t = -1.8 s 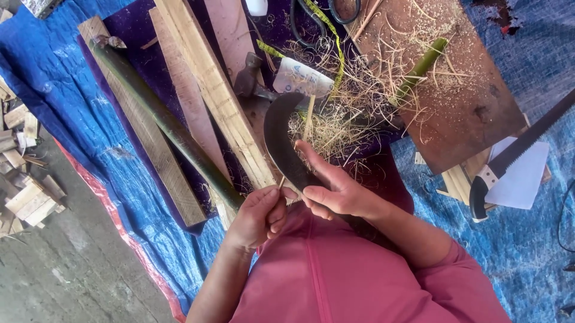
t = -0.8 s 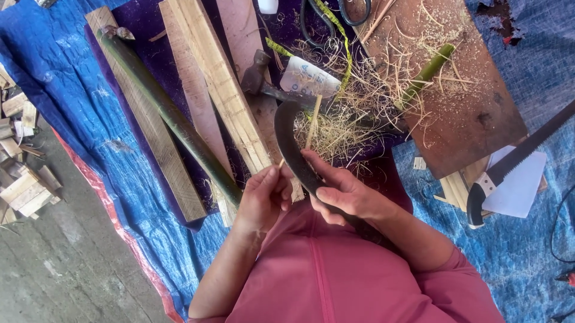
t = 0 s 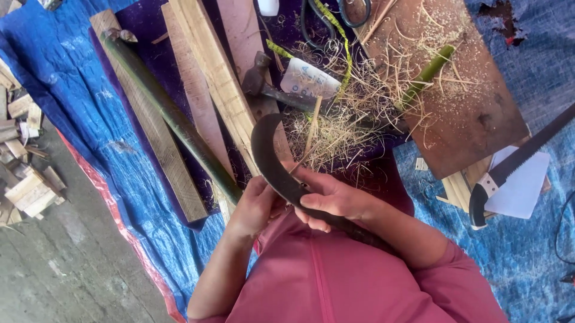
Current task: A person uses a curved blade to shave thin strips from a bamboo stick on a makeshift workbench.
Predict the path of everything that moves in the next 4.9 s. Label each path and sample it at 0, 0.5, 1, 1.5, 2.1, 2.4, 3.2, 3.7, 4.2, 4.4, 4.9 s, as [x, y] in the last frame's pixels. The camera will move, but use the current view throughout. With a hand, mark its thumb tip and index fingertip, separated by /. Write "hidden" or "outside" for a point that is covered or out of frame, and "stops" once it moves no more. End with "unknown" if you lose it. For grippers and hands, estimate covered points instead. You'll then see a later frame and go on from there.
curved dark billhook blade: [293, 192] [298, 195] [332, 158] [316, 169] [319, 167] [292, 188] [278, 194] [301, 174] [308, 166] [285, 189] [285, 190]
thin pale bamboo stick: [287, 175] [279, 177] [269, 159] [287, 158] [289, 170] [288, 169] [278, 165] [273, 168] [274, 168] [280, 166] [282, 162]
left hand: [282, 178]/[289, 196] [268, 184]/[278, 198] [264, 179]/[276, 183] [291, 158]/[296, 153] [269, 183]/[282, 186] [273, 180]/[285, 188] [260, 182]/[275, 185] [252, 187]/[265, 177] [252, 187]/[267, 178] [263, 181]/[273, 176] [262, 183]/[276, 182]
right hand: [303, 200]/[279, 166] [310, 204]/[286, 157] [340, 164]/[326, 120] [327, 176]/[303, 144] [319, 176]/[300, 146] [299, 197]/[274, 164] [289, 202]/[270, 160] [306, 179]/[293, 135] [306, 179]/[292, 139] [294, 196]/[274, 152] [295, 199]/[276, 157]

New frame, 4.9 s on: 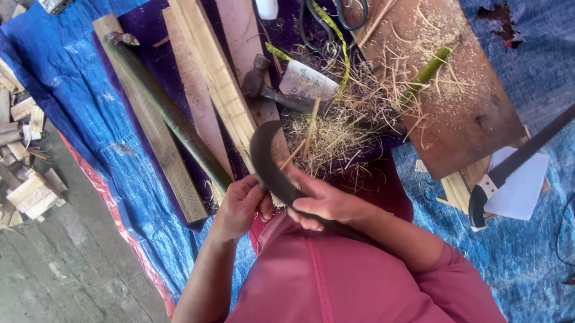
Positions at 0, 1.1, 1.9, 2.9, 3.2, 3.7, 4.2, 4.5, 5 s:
curved dark billhook blade: [287, 192] [290, 194] [291, 195] [298, 191] [316, 173] [317, 169] [310, 178] [305, 190] [330, 171]
left hand: [264, 186]/[278, 185] [268, 193]/[282, 186] [262, 197]/[280, 189] [266, 191]/[287, 181] [266, 196]/[284, 185] [258, 198]/[274, 189] [266, 196]/[284, 194] [269, 186]/[286, 190] [266, 192]/[285, 188]
right hand: [296, 202]/[278, 160] [298, 205]/[277, 166] [302, 201]/[281, 162] [306, 198]/[286, 156] [319, 180]/[304, 147] [320, 178]/[304, 145] [315, 188]/[298, 154] [312, 202]/[294, 155] [332, 182]/[319, 138]

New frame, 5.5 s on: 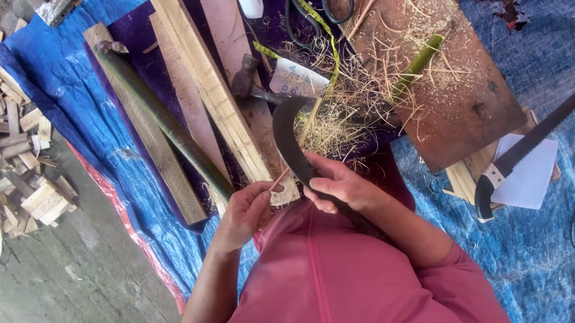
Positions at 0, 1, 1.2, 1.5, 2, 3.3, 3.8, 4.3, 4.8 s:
curved dark billhook blade: [306, 175] [299, 180] [282, 196] [331, 155] [305, 172] [290, 191] [287, 193] [288, 193] [323, 167]
right hand: [308, 187]/[288, 156] [303, 195]/[281, 158] [298, 205]/[277, 161] [330, 166]/[316, 130] [311, 184]/[290, 153] [299, 200]/[278, 168] [297, 206]/[277, 165] [300, 204]/[282, 159] [323, 177]/[307, 141]

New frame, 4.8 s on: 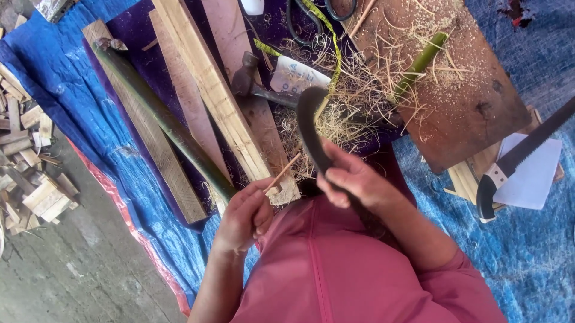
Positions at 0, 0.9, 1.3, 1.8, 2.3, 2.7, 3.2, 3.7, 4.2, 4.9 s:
curved dark billhook blade: [323, 165] [334, 155] [315, 173] [326, 167] [306, 175] [310, 170] [304, 167] [294, 176] [300, 173] [288, 186]
thin pale bamboo stick: [282, 172] [282, 179] [287, 163] [262, 157] [287, 164] [284, 170] [275, 171] [276, 170] [277, 169] [285, 166]
left hand: [262, 194]/[279, 182] [266, 200]/[278, 200] [272, 172]/[271, 162] [258, 148]/[275, 147] [281, 178]/[293, 175] [269, 187]/[280, 183] [258, 191]/[269, 185] [258, 192]/[269, 189] [257, 195]/[267, 195] [276, 182]/[280, 180]
right hand: [324, 175]/[307, 139] [335, 163]/[316, 138] [325, 178]/[302, 162] [329, 175]/[307, 136] [309, 187]/[289, 150] [311, 179]/[291, 157] [310, 176]/[289, 149] [299, 185]/[278, 162] [304, 181]/[282, 154] [298, 193]/[277, 164]

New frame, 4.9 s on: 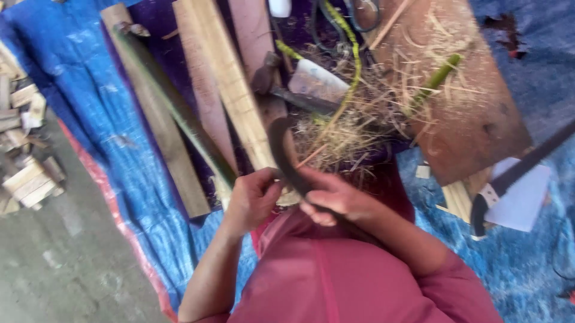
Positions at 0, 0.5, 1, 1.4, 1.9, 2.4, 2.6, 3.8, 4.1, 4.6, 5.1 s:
curved dark billhook blade: [300, 187] [350, 165] [309, 181] [303, 191] [334, 169] [337, 163] [297, 189] [319, 175] [298, 191] [303, 190] [315, 178]
thin pale bamboo stick: [297, 167] [291, 162] [291, 175] [297, 163] [287, 168] [284, 164] [294, 166] [297, 171] [299, 173] [293, 165] [292, 175]
left hand: [288, 182]/[291, 180] [273, 186]/[278, 182] [283, 181]/[291, 187] [277, 181]/[288, 188] [269, 190]/[279, 190] [266, 188]/[276, 186] [287, 181]/[294, 182] [277, 187]/[292, 184] [283, 186]/[296, 193] [275, 187]/[284, 188] [272, 191]/[292, 199]
right hand: [310, 194]/[290, 164] [353, 174]/[344, 134] [315, 192]/[293, 168] [312, 198]/[294, 155] [334, 179]/[319, 140] [338, 173]/[324, 132] [305, 202]/[288, 157] [322, 187]/[301, 152] [309, 204]/[284, 171] [313, 197]/[291, 154] [315, 190]/[295, 165]

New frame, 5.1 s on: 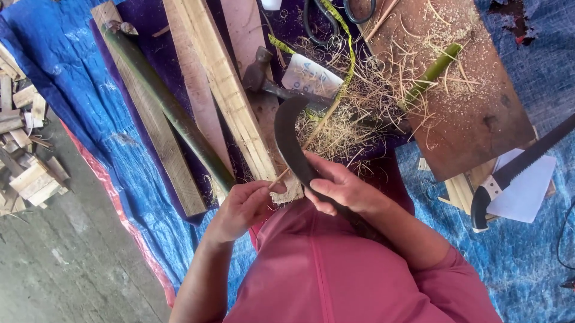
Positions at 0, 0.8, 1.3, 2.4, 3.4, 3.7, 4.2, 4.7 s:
curved dark billhook blade: [307, 176] [286, 193] [285, 194] [312, 178] [298, 183] [306, 177] [297, 185] [316, 176]
thin pale bamboo stick: [284, 173] [286, 170] [286, 174] [287, 169] [296, 165] [290, 173] [292, 159] [284, 166]
left hand: [265, 190]/[285, 197] [273, 185]/[280, 203] [276, 185]/[283, 198] [272, 184]/[283, 184] [280, 183]/[287, 194] [274, 187]/[289, 190] [268, 182]/[284, 195] [270, 186]/[282, 194]
right hand: [307, 188]/[287, 163] [297, 207]/[276, 164] [300, 205]/[279, 161] [317, 189]/[304, 141] [304, 200]/[281, 168] [310, 192]/[289, 165] [306, 198]/[292, 150] [321, 189]/[309, 138]

